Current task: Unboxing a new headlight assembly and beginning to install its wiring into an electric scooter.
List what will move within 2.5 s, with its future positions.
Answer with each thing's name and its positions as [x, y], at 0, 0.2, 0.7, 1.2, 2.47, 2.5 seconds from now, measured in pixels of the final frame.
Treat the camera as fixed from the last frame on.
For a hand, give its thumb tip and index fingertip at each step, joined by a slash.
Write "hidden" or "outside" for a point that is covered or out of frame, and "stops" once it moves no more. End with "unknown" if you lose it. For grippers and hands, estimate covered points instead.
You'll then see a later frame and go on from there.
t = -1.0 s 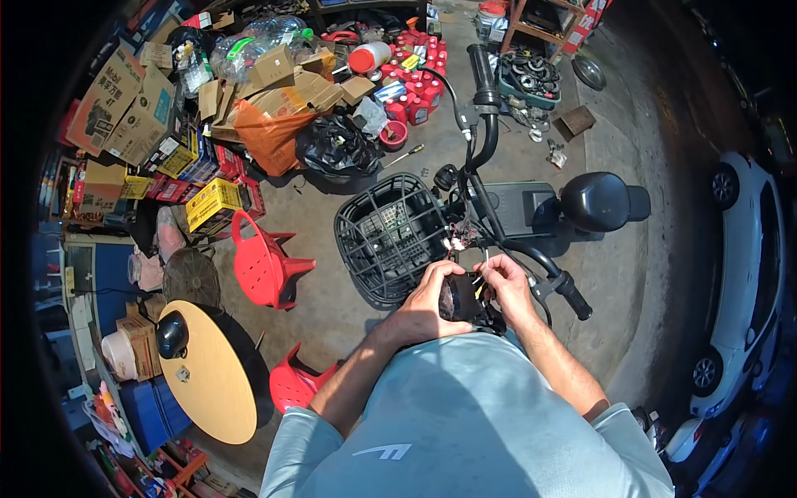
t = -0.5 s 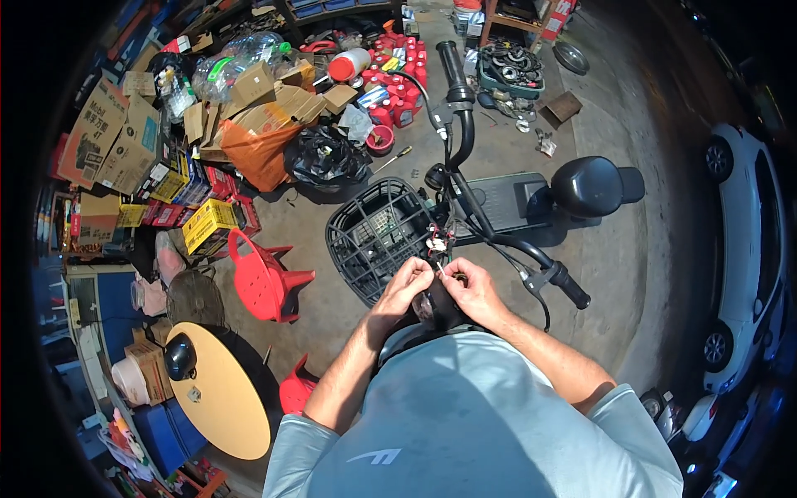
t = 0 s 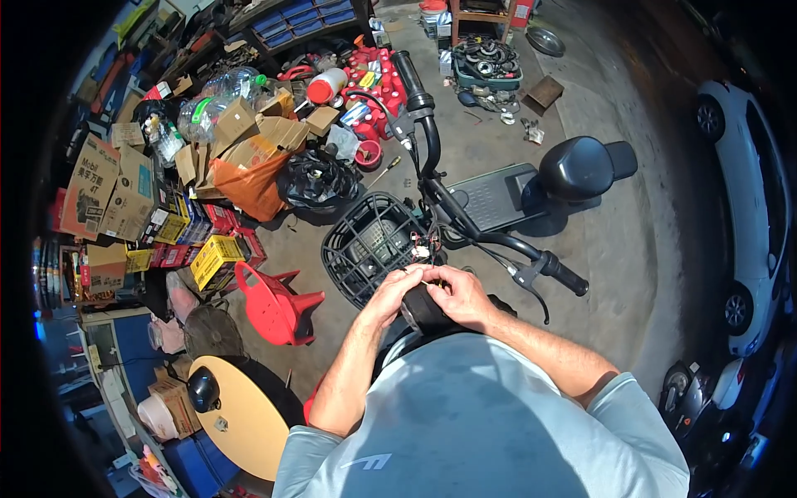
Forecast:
black headlight assembly with wires: [427, 310] [428, 308] [432, 308] [415, 313] [407, 313] [407, 313]
left hand: [422, 271]/[436, 272] [421, 270]/[437, 269] [417, 281]/[434, 278] [394, 291]/[410, 294] [385, 292]/[401, 295] [385, 291]/[401, 295]
right hand: [432, 289]/[428, 278] [437, 284]/[430, 276] [457, 273]/[453, 267] [465, 283]/[460, 276] [460, 250]/[460, 232] [460, 249]/[460, 232]

